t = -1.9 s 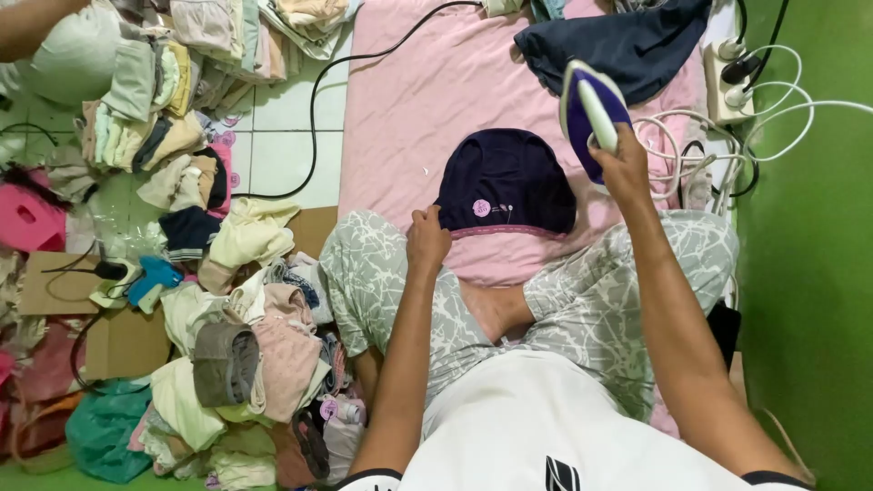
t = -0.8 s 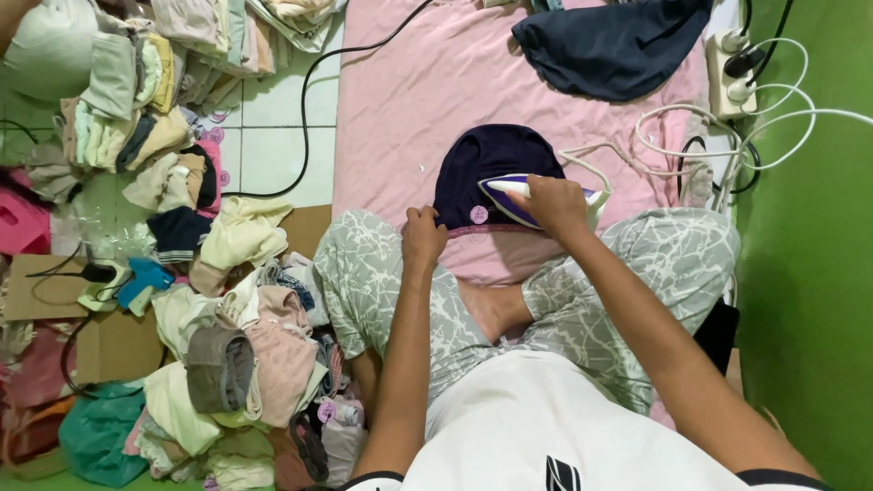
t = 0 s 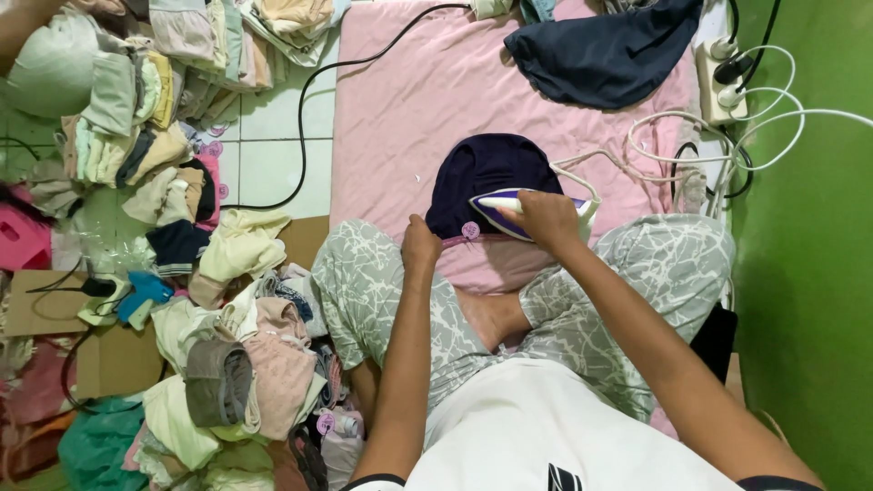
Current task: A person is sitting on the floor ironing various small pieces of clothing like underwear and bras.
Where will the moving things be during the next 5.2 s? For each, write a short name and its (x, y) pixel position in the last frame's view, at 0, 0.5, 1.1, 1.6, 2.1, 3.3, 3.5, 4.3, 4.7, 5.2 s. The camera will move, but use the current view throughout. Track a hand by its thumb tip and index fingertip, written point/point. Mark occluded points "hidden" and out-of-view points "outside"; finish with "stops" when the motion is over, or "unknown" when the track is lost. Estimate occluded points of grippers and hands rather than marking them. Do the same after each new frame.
purple and white iron: (529, 215) (533, 213) (534, 190) (534, 174) (539, 171) (528, 210) (528, 210) (521, 222) stops
left hand: (431, 236)/(421, 226) (435, 221)/(426, 225) (434, 224)/(428, 224) (437, 225)/(428, 224) (435, 224)/(425, 219) (432, 222)/(426, 220) stops
right hand: (500, 211)/(528, 207) (501, 202)/(532, 205) (503, 171)/(535, 176) (504, 150)/(535, 157) (510, 155)/(541, 154) (497, 215)/(522, 202) (494, 215)/(521, 205) (486, 221)/(514, 210) (486, 221)/(519, 217) (489, 229)/(514, 214)

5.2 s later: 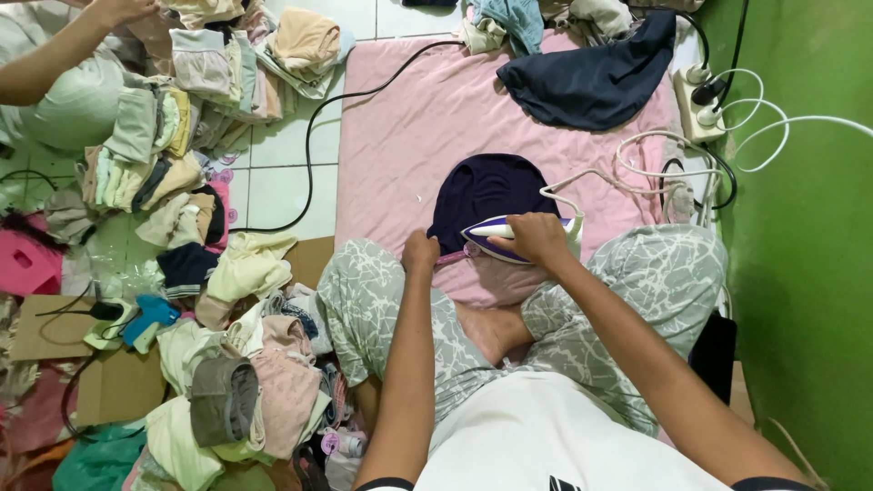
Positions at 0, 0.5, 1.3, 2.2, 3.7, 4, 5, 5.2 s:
purple and white iron: (522, 237) (522, 236) (521, 230) (518, 232) (503, 229) (496, 223) (557, 214) (552, 210)
right hand: (490, 241)/(513, 227) (488, 230)/(517, 229) (492, 234)/(513, 221) (484, 232)/(510, 224) (466, 223)/(493, 219) (457, 217)/(481, 212) (544, 187)/(574, 199) (530, 188)/(560, 198)

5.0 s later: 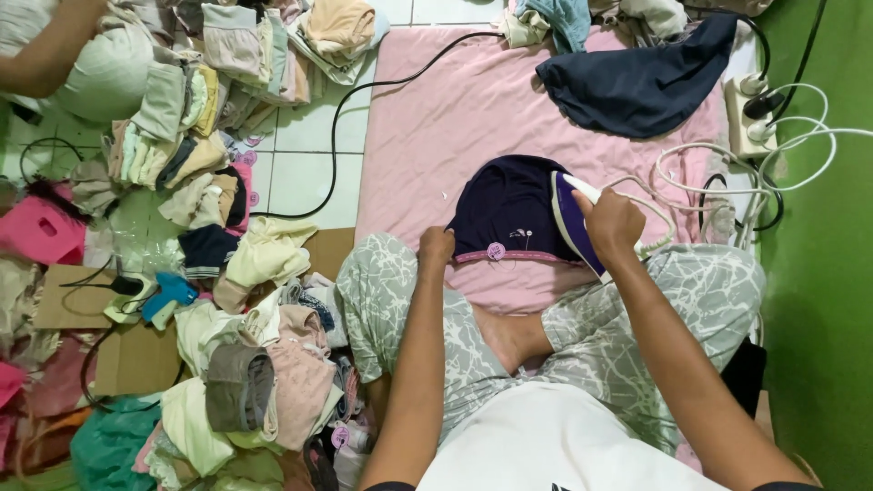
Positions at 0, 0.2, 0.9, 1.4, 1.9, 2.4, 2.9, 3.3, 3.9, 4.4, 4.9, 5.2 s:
purple and white iron: (587, 221) (583, 217) (582, 224) (590, 211) (606, 194) (629, 196) (572, 222) (571, 226) (637, 147) (642, 193) stops
navy underwear with pink trim: (516, 211) (516, 208) (512, 212) (518, 209) (521, 201) stops
left hand: (449, 228)/(447, 233) (451, 226)/(447, 232) (447, 225)/(445, 228) (449, 228)/(448, 230) (448, 226)/(447, 229) (452, 228)/(449, 230) (452, 228)/(448, 230) (451, 228)/(449, 230) (453, 229)/(450, 231) (450, 228)/(449, 231) (483, 248)/(472, 238) (481, 252)/(472, 233)
right hand: (576, 192)/(606, 207) (561, 192)/(592, 205) (552, 197)/(586, 210) (572, 177)/(603, 192) (583, 164)/(618, 177) (602, 174)/(636, 177) (531, 213)/(561, 210) (533, 220)/(564, 219) (638, 150)/(642, 144) (618, 218)/(634, 208) (577, 258)/(582, 237) (554, 257)/(561, 238)

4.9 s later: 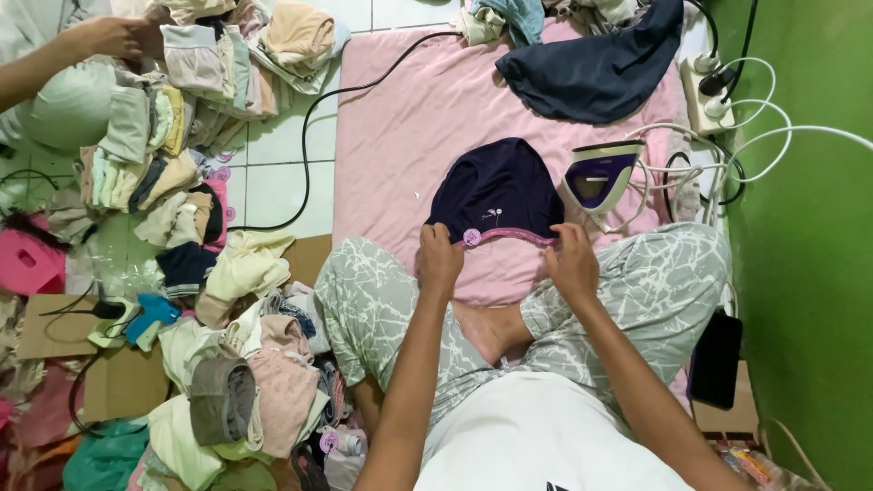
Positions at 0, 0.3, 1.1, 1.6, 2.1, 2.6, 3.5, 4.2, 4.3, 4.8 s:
navy underwear with pink trim: (496, 194) (495, 195) (506, 268) (491, 227) (494, 229) (490, 236) (488, 221) stops
left hand: (457, 248)/(445, 238) (458, 251)/(447, 233) (431, 261)/(440, 259) (403, 213)/(410, 205) (430, 279)/(438, 277) (425, 267)/(432, 263) (449, 218)/(452, 205) (438, 221)/(446, 202) (438, 228)/(445, 206) (427, 239)/(420, 222)
right hand: (550, 250)/(553, 229) (530, 251)/(534, 232) (587, 235)/(582, 228) (576, 207)/(574, 200) (564, 264)/(560, 256) (560, 246)/(563, 241) (518, 210)/(511, 197) (531, 202)/(530, 178) (518, 218)/(519, 199) (571, 233)/(601, 223)

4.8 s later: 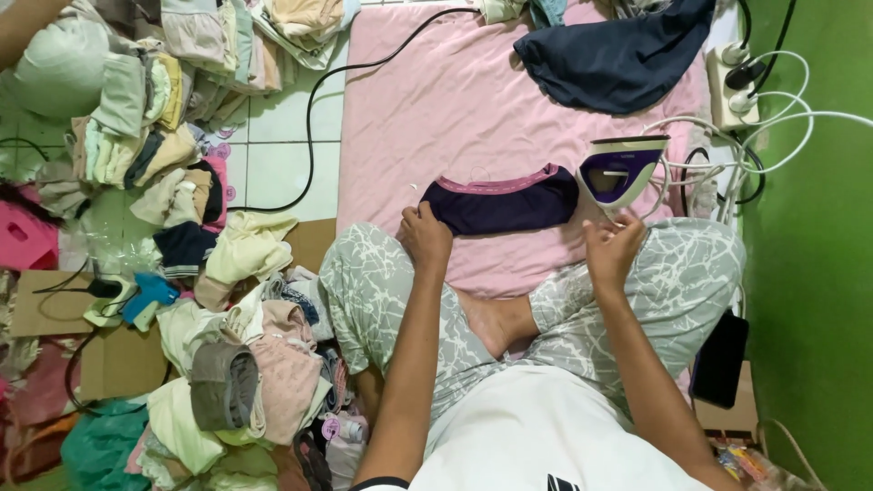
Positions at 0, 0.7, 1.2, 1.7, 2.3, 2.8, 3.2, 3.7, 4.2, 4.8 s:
purple and white iron: (621, 170) (553, 176) (537, 215) (537, 215) (556, 204) (556, 205) (560, 207) (559, 210) (508, 225) (500, 222)
right hand: (585, 225)/(618, 216) (551, 183)/(571, 173) (506, 218)/(529, 207) (507, 211)/(529, 201) (537, 191)/(562, 190) (536, 195)/(562, 192) (540, 201)/(568, 195) (541, 209)/(566, 200) (487, 230)/(504, 214) (476, 226)/(495, 213)

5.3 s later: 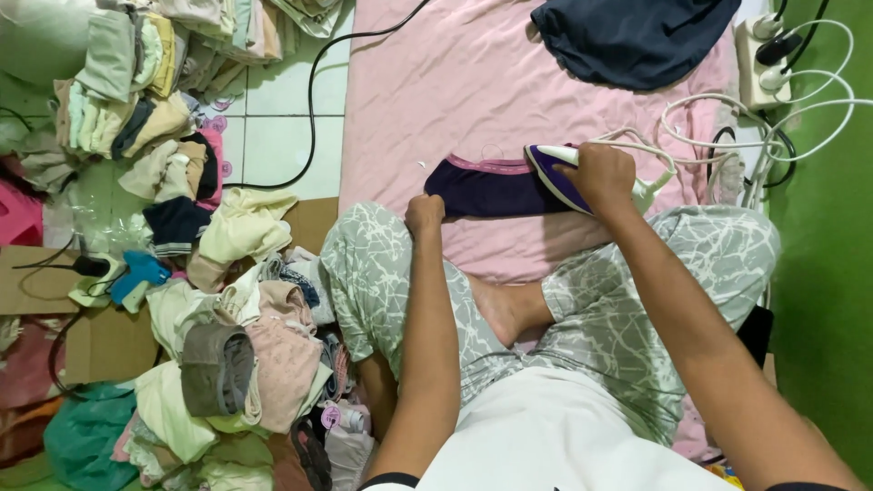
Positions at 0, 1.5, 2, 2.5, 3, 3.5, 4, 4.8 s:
purple and white iron: (581, 179) (632, 88) (642, 124) stops
navy underwear with pink trim: (506, 188) (511, 183) (510, 181) (511, 183) (510, 194) (511, 225) (533, 135) (518, 178)
left hand: (429, 203)/(432, 197) (437, 209)/(436, 200) (458, 211)/(458, 216) (492, 202)/(486, 210) (486, 213)/(478, 216) (505, 223)/(493, 215) (513, 171)/(500, 134) (488, 222)/(479, 206)
right hand: (558, 169)/(586, 163) (622, 102)/(634, 101) (634, 140)/(635, 146) (611, 176)/(660, 162) (529, 200)/(533, 185) (532, 211)/(530, 213) (554, 154)/(557, 155) (539, 206)/(547, 199)

